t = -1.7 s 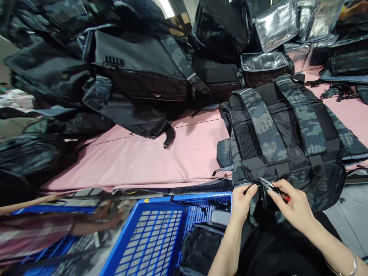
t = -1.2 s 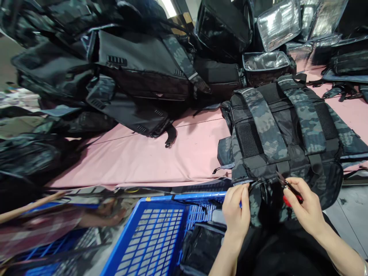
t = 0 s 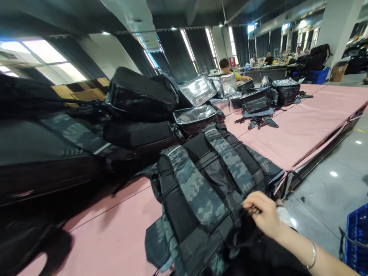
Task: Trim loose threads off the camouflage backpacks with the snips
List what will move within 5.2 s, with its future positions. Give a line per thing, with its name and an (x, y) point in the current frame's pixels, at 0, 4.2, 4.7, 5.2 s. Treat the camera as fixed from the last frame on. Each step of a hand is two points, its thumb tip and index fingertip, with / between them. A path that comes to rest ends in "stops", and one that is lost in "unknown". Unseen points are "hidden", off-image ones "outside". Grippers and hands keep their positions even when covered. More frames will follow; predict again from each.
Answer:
camouflage backpack: (210, 195) (206, 205) (209, 192) (213, 199)
red-handled thread snips: (251, 209) hidden (265, 184) (277, 187)

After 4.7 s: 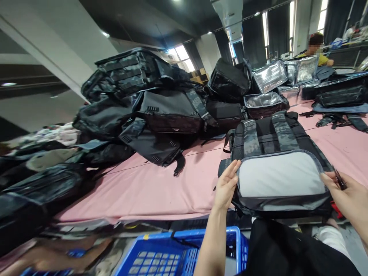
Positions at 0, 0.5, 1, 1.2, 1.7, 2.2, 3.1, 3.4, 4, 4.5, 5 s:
red-handled thread snips: (340, 180) (358, 189) (307, 220) (288, 215) (284, 215) (284, 215) (288, 211) (291, 209) (286, 210) stops
left hand: (240, 176)/(237, 162) (235, 201)/(240, 204) (273, 212)/(276, 210) (277, 216)/(281, 217) (277, 217)/(281, 218) (275, 219)/(272, 216) (272, 215)/(273, 211) (272, 215)/(274, 212) (273, 216)/(273, 209) (276, 220)/(274, 210) (275, 219)/(274, 208)
right hand: (322, 177)/(325, 179) (341, 186)/(340, 190) (302, 222)/(296, 207) (287, 216)/(280, 206) (288, 215)/(280, 208) (286, 216)/(279, 209) (290, 213)/(281, 204) (291, 212)/(284, 205) (290, 213)/(282, 204) (291, 212)/(282, 205) (292, 211)/(285, 206)

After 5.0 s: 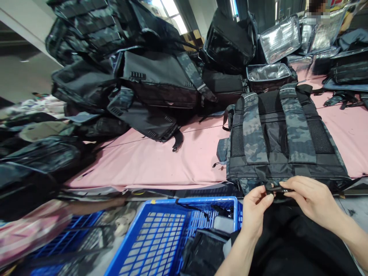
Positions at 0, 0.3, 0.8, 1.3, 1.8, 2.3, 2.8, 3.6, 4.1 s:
camouflage backpack: (282, 139) (282, 139) (282, 139) (282, 139) (281, 139) (282, 141) (277, 142) (275, 145) (276, 146)
red-handled thread snips: (284, 190) (284, 190) (284, 190) (289, 191) (286, 189) (292, 190) (322, 185) (313, 194) (311, 192)
left hand: (273, 197)/(271, 187) (274, 199)/(272, 187) (274, 199)/(273, 188) (274, 198)/(274, 188) (274, 197)/(273, 188) (272, 195)/(271, 188) (265, 193)/(264, 187) (266, 194)/(273, 196) (277, 201)/(280, 204)
right hand: (291, 191)/(284, 186) (291, 192)/(283, 185) (289, 191)/(281, 184) (291, 192)/(283, 185) (291, 191)/(283, 184) (293, 192)/(284, 184) (314, 187)/(311, 177) (302, 193)/(300, 201) (300, 190)/(287, 191)

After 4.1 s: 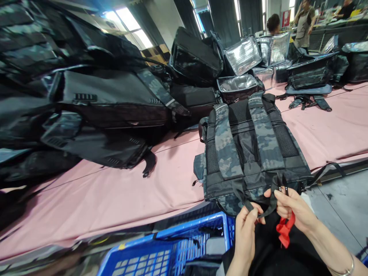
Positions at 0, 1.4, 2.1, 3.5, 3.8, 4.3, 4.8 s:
camouflage backpack: (251, 153) (251, 152) (251, 153) (231, 156) (246, 154) (248, 150) (247, 150)
red-handled thread snips: (284, 192) (286, 207) (285, 205) (270, 203) (284, 208) (299, 190) (290, 192)
left hand: (256, 209)/(260, 212) (266, 199)/(263, 195) (268, 200)/(267, 200) unknown
right hand: (274, 193)/(265, 195) (285, 213)/(283, 199) (281, 210)/(281, 199) (261, 200)/(253, 182) (272, 203)/(264, 203) (293, 193)/(294, 185) (286, 197)/(283, 189)

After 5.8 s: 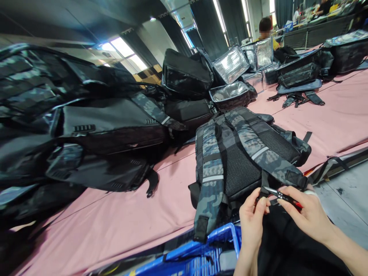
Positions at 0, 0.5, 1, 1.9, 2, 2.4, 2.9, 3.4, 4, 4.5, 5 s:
camouflage backpack: (241, 159) (242, 159) (242, 159) (242, 159) (241, 159) (248, 155) (249, 158) stops
red-handled thread snips: (285, 198) (287, 198) (289, 195) (285, 199) (285, 203) (282, 199) (285, 189) (284, 190) (269, 192) stops
left hand: (265, 199)/(265, 190) (264, 198)/(265, 190) (267, 199)/(269, 193) (265, 199)/(266, 192) (266, 199)/(268, 194) (269, 205)/(275, 209) (234, 219)/(224, 210) (225, 222)/(230, 210) (241, 209)/(241, 203) (243, 206)/(244, 205) (250, 203)/(249, 200)
right hand: (283, 202)/(279, 197) (286, 205)/(281, 199) (283, 202)/(281, 198) (286, 206)/(281, 193) (286, 209)/(280, 197) (270, 202)/(271, 200) (277, 195)/(274, 189) (272, 197)/(270, 187) (257, 197)/(264, 197) (258, 198)/(263, 194) (258, 197)/(260, 193)

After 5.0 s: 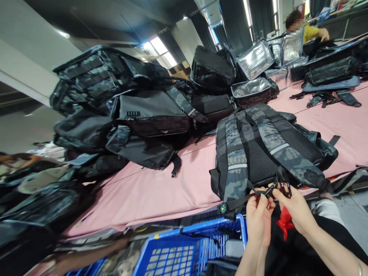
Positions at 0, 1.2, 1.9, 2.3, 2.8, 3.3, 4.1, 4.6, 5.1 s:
camouflage backpack: (266, 155) (263, 153) (263, 153) (262, 154) (269, 155) (277, 156) (283, 153) (284, 155) hidden
red-handled thread snips: (285, 189) (295, 193) (293, 185) (291, 187) (292, 201) (294, 217) (294, 193) (294, 195) hidden
left hand: (265, 195)/(263, 193) (271, 188)/(264, 180) (271, 189)/(264, 181) (276, 197)/(273, 186) (203, 197)/(203, 191) (263, 186)/(264, 177) (209, 207)/(210, 199) (200, 213)/(201, 204) unknown
right hand: (273, 191)/(274, 189) (295, 199)/(294, 186) (291, 190)/(289, 182) (288, 191)/(287, 183) unknown

